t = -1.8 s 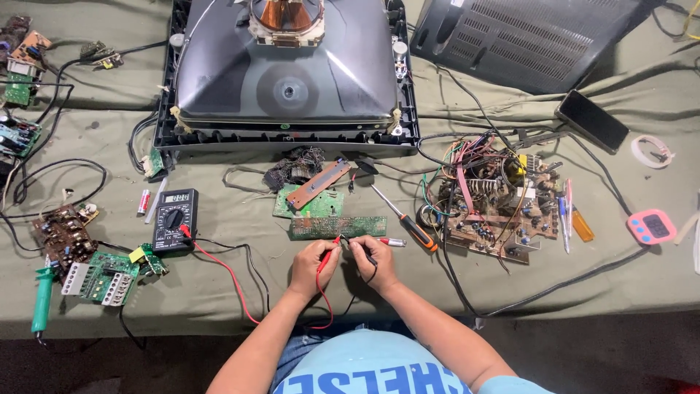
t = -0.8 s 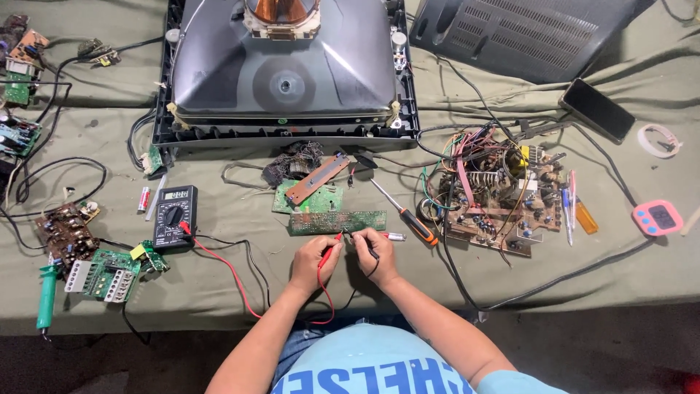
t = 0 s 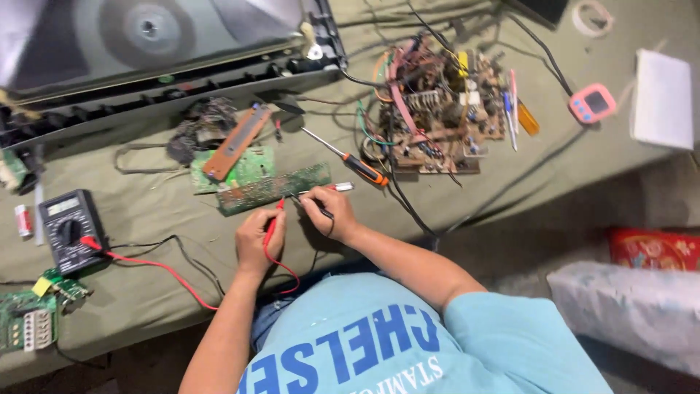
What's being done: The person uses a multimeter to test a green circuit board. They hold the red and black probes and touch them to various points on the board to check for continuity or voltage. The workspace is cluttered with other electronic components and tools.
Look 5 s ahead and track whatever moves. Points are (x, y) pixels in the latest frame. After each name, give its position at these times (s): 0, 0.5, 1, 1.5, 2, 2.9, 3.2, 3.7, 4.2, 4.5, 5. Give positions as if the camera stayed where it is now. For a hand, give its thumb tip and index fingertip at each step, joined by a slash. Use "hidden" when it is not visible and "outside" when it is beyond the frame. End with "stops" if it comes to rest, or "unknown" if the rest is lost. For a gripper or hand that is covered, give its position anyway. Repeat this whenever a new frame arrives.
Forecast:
red multimeter probe: (272, 224) (275, 225) (271, 227) (266, 228) (266, 228) (266, 228) (266, 228) (266, 228) (266, 228) (266, 222) (249, 242)
black multimeter probe: (316, 205) (319, 213) (297, 229) (303, 238) (304, 246) (306, 245) (308, 245) (307, 241) stops
left hand: (282, 214)/(283, 215) (286, 215)/(287, 212) (265, 221)/(278, 198) (344, 284)/(352, 280) (350, 294)/(351, 294) (336, 308)/(340, 300) (349, 299)/(350, 289) (346, 301)/(344, 294) (315, 287)/(311, 279) (263, 236)/(250, 220) (255, 236)/(252, 232)

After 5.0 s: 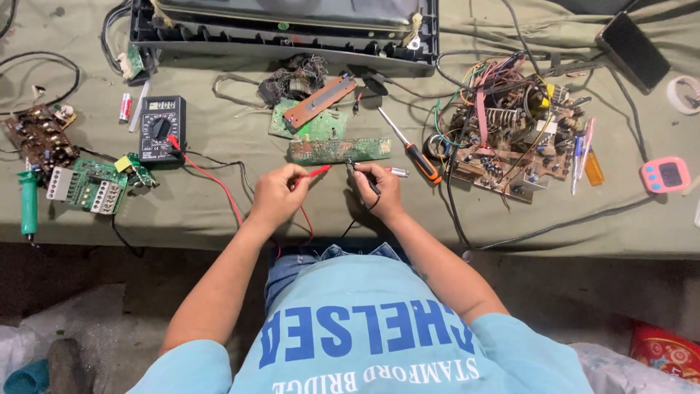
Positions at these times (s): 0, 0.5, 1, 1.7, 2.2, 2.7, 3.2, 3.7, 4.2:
red multimeter probe: (313, 174) (328, 157) (321, 175) (321, 175) (321, 175) (314, 192) (294, 180) (289, 174) (286, 163)
black multimeter probe: (369, 181) (356, 183) (349, 198) (349, 198) (349, 198) (349, 198) (347, 214) (356, 164) (358, 165)
left hand: (309, 181)/(308, 177) (315, 174)/(315, 162) (331, 264)/(335, 268) (332, 258)/(339, 263) (336, 251)/(326, 251) (314, 213)/(305, 198) (296, 192)/(295, 185) (303, 189)/(302, 174) (284, 166)/(293, 165)
right hand: (358, 172)/(354, 167) (355, 184)/(358, 154) (372, 252)/(372, 248) (397, 253)/(389, 252) (397, 261)/(397, 264) (372, 209)/(365, 204) (358, 213)/(353, 206) (347, 153)/(351, 158) (347, 153)/(349, 160)

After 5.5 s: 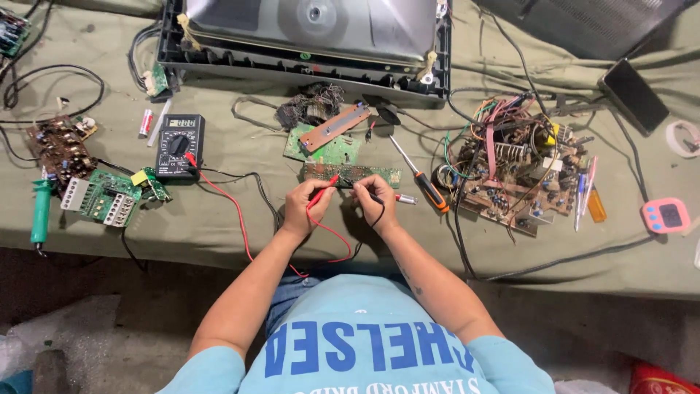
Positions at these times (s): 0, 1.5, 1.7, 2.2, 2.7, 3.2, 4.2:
red multimeter probe: (322, 193) (317, 193) (317, 193) (315, 193) (318, 190) (333, 187) (347, 188)

